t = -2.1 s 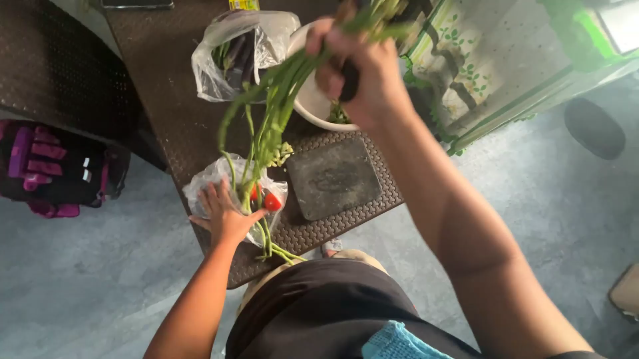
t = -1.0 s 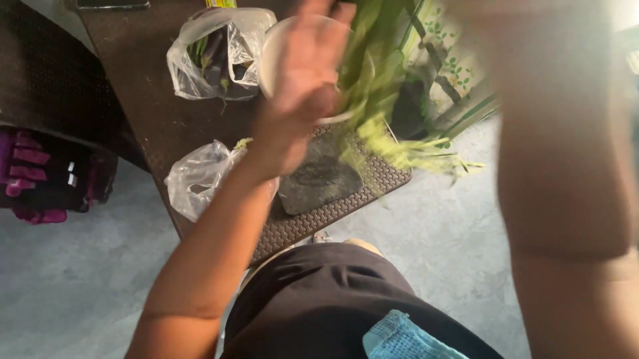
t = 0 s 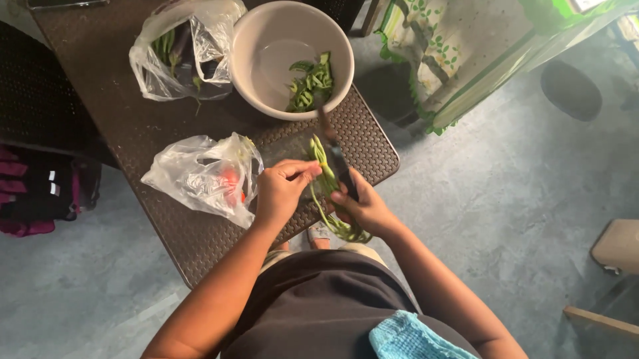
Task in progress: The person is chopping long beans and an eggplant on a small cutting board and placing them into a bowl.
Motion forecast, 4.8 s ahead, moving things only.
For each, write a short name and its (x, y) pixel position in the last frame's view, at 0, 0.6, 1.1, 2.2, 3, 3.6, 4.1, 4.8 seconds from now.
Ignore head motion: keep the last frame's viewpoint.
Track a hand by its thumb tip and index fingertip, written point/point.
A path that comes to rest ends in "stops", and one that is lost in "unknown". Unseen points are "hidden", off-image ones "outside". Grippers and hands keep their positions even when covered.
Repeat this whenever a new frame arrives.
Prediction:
bunch of long green beans: (329, 189) (316, 207) (352, 189) (349, 182) (339, 180) (332, 174) (338, 174) (340, 180)
black-handled kitchen knife: (333, 150) (310, 183) (363, 158) (359, 152) (348, 152) (344, 153) (352, 153) (350, 154)
clear plastic bag with tomatoes: (205, 179) (205, 179) (205, 179) (194, 187) (194, 189) (184, 194) stops
pile of pale vegetable scraps: (246, 147) (246, 147) (246, 147) (246, 147) (246, 147) (246, 147) (216, 140) (225, 148)
left hand: (317, 169)/(315, 160) (305, 191)/(301, 190) (236, 140)/(234, 141) (206, 200)/(203, 197) (188, 197)/(183, 185) (253, 111)/(251, 99) (242, 166)/(249, 134) (227, 156)/(229, 153)
right hand: (334, 194)/(340, 185) (322, 222)/(323, 209) (356, 200)/(367, 197) (353, 190)/(363, 188) (343, 190)/(354, 189) (338, 190)/(349, 187) (342, 189)/(353, 188) (344, 192)/(354, 191)

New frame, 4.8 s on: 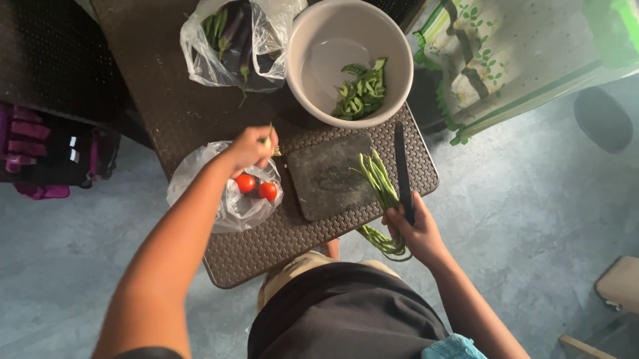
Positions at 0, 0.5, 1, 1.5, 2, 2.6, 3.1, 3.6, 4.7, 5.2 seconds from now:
bunch of long green beans: (387, 197) (385, 195) (390, 195) (392, 195) (352, 201) (340, 195) (294, 224) (283, 223) (286, 234) (279, 237)
black-handled kitchen knife: (402, 173) (400, 171) (406, 176) (411, 172) (379, 169) (393, 115) (382, 176) (380, 171) (391, 154) (380, 199)
pile of pale vegetable scraps: (268, 145) (240, 168) (213, 191) stops
left hand: (267, 152)/(270, 149) (234, 188)/(235, 185) (276, 155)/(285, 141) (259, 139)/(259, 135) (264, 184)/(263, 163) (338, 265)/(332, 233) (303, 240)/(299, 217) (338, 204)/(345, 181) (349, 205)/(353, 192) (348, 204)/(348, 198)
right hand: (391, 210)/(401, 211) (390, 208)/(401, 210) (393, 209)/(401, 208) (395, 209)/(406, 210) (358, 199)/(367, 198) (365, 150)/(372, 151) (355, 193)/(364, 191) (373, 191)/(374, 188) (367, 180)/(377, 178) (388, 219)/(395, 218)

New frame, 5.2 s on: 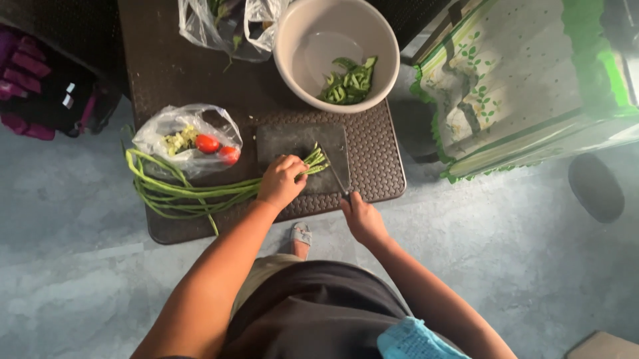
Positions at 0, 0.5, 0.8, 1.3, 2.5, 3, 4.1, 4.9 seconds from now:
bunch of long green beans: (228, 192) (223, 195) (220, 197) (220, 197) (213, 205) (202, 208) (225, 187) (224, 187)
black-handled kitchen knife: (338, 179) (324, 183) (316, 175) (319, 175) (355, 157) (355, 157) (335, 146) (315, 178)
trimmed bean tips: hidden (315, 160) (315, 160) (315, 160) (310, 154) (188, 137) (182, 137) (182, 137)
left hand: (305, 175)/(305, 169) (305, 173)/(301, 171) (305, 174)/(301, 172) (304, 174)/(301, 169) (305, 181)/(299, 173) (309, 175)/(301, 160) (288, 183)/(292, 170) (296, 175)/(291, 172)
right hand: (342, 200)/(350, 201) (332, 205)/(342, 206) (325, 198)/(336, 202) (329, 194)/(342, 196) (313, 160)/(308, 151) (193, 143)/(185, 127) (333, 167)/(323, 147) (329, 200)/(339, 200)

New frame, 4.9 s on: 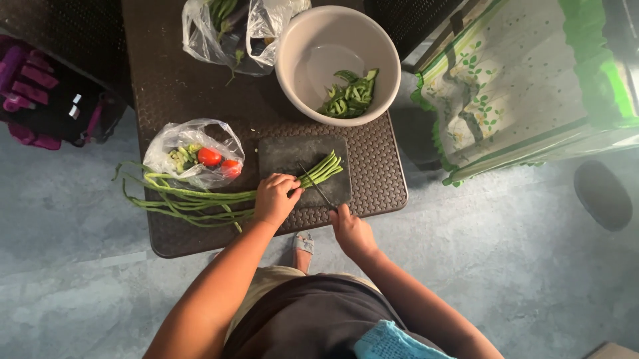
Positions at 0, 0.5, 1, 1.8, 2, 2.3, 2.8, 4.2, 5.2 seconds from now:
bunch of long green beans: (230, 199) (220, 199) (204, 201) (228, 179) (221, 181) (218, 185) (216, 188) (226, 176) (217, 179)
black-handled kitchen knife: (319, 190) (313, 184) (313, 183) (326, 168) (316, 165) (308, 169) (303, 173) (334, 190) (306, 171)
left hand: (301, 188)/(295, 186) (301, 188)/(298, 186) (286, 168)/(281, 163) (301, 158)/(310, 141) (286, 163)/(289, 141) (295, 178)/(290, 158) (290, 171)/(290, 168) (314, 156)/(312, 132) (288, 168)/(287, 164)
right hand: (333, 213)/(343, 213) (319, 208)/(330, 210) (323, 208)/(333, 210) (330, 196)/(338, 198) (322, 192)/(332, 194) (317, 193)/(327, 195) (306, 190)/(316, 192) (340, 220)/(348, 223) (315, 192)/(325, 194)

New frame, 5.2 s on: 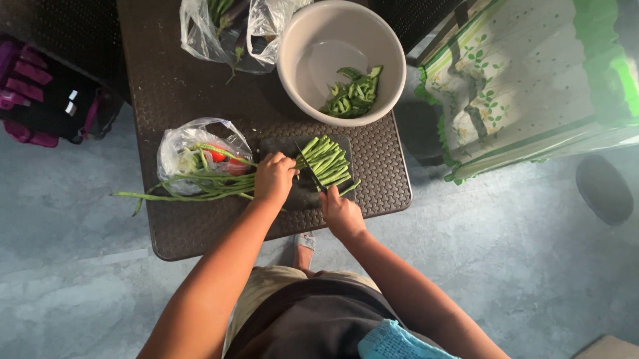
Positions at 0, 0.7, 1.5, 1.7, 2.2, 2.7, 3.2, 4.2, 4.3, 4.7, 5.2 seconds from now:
bunch of long green beans: (225, 184) (225, 183) (232, 185) (232, 185) (232, 185) (232, 185) (218, 182) (256, 192) stops
black-handled kitchen knife: (312, 174) (311, 183) (382, 185) (382, 189) (379, 181) (380, 180) (332, 169) (346, 181) (348, 164) (343, 159) (344, 195)
handful of cut bean pieces: (326, 163) (326, 163) (341, 171) (343, 170) (344, 156) (334, 53) (323, 67) stops
left hand: (294, 171)/(293, 167) (293, 171)/(287, 165) (341, 207)/(344, 148) (339, 201)/(343, 156) (333, 168)/(342, 145) (337, 75)/(339, 43) (283, 211)/(291, 148) (318, 189)/(314, 167) (319, 191)/(314, 171) (316, 192)/(315, 186) (316, 185)/(312, 186)
right hand: (322, 195)/(331, 197) (317, 204)/(329, 207) (382, 213)/(387, 219) (382, 218)/(386, 223) (382, 209)/(387, 217) (384, 207)/(389, 218) (331, 211)/(345, 195) (343, 193)/(355, 191) (343, 190)/(355, 189) (346, 182)/(356, 176) (361, 228)/(356, 208)

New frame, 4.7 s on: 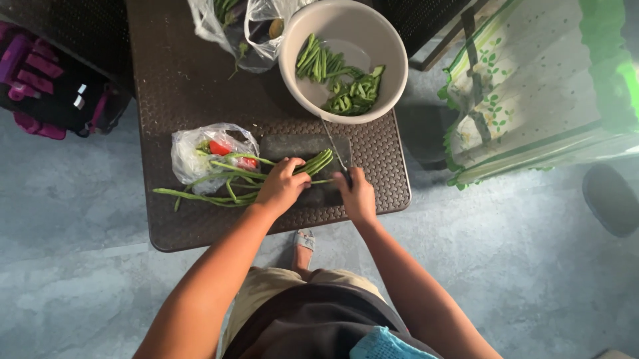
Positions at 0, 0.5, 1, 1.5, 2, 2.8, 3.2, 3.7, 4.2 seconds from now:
black-handled kitchen knife: (336, 155) (336, 191) (351, 181) (330, 145) (292, 158) (330, 185) (324, 188) (326, 197) (363, 178)
left hand: (308, 187)/(307, 181) (308, 180)/(305, 180) (308, 185)/(304, 184) (298, 189)/(303, 176) (294, 191)/(305, 176) (303, 180)/(302, 175) (302, 182)/(298, 180) (301, 182)/(298, 178) (332, 179)/(335, 142)
right hand: (338, 178)/(349, 173) (353, 224)/(348, 204) (353, 207)/(364, 186) (329, 169)/(340, 171) (303, 173)/(305, 158) (341, 209)/(347, 202) (335, 213)/(345, 215) (334, 217)/(345, 219) (361, 205)/(362, 213)

